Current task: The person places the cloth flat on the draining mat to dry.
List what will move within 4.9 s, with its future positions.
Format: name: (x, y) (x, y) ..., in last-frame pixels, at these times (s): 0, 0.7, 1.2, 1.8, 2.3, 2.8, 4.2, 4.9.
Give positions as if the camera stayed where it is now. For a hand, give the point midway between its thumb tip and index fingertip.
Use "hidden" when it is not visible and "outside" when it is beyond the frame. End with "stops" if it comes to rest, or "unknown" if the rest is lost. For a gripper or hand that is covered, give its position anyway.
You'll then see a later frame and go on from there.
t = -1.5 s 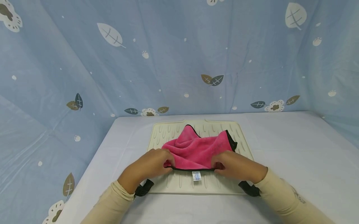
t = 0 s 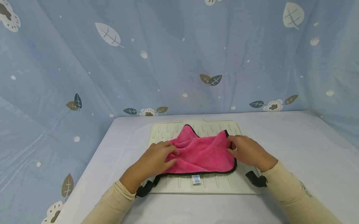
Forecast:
left hand: (175, 161) (175, 166) (173, 169) (172, 163) (166, 147) (167, 150) stops
right hand: (227, 152) (229, 157) (231, 160) (229, 157) (227, 142) (227, 149) (225, 153) (224, 155)

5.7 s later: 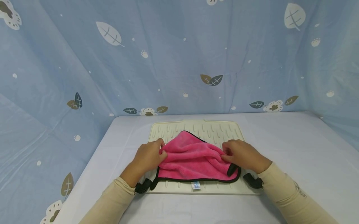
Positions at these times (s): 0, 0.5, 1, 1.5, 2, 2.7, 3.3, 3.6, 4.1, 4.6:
pink cloth with black trim: (195, 160) (196, 160) (200, 161) (203, 162) (204, 163) (205, 163) (199, 160) stops
left hand: (161, 152) (170, 150) (180, 156) (180, 164) (182, 169) (189, 163) (175, 147) (170, 148) (170, 153) (174, 152)
right hand: (225, 159) (225, 160) (224, 160) (224, 160) (221, 157) (221, 157) (224, 150) (225, 147) (225, 150) (226, 151)

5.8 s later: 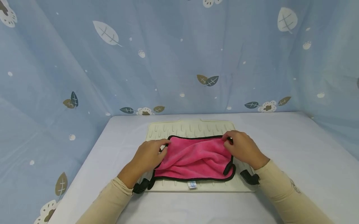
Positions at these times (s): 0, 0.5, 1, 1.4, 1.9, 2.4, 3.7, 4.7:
pink cloth with black trim: (195, 159) (194, 153) (192, 151) stops
left hand: (168, 147) (163, 138) (160, 133) (161, 129) (162, 130) (161, 132) (184, 170) (180, 179)
right hand: (225, 142) (223, 135) (216, 130) (213, 128) (210, 129) (210, 131) (206, 156) (208, 177)

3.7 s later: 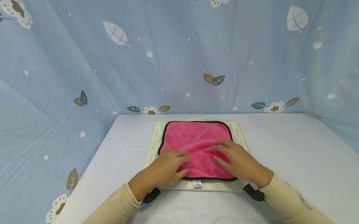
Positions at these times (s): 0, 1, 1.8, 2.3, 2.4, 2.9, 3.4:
left hand: (189, 169) (185, 177) (182, 173) (182, 177) (181, 175) (178, 170) (175, 180)
right hand: (211, 155) (213, 177) (216, 175) (217, 178) (218, 178) (219, 181) (220, 185)

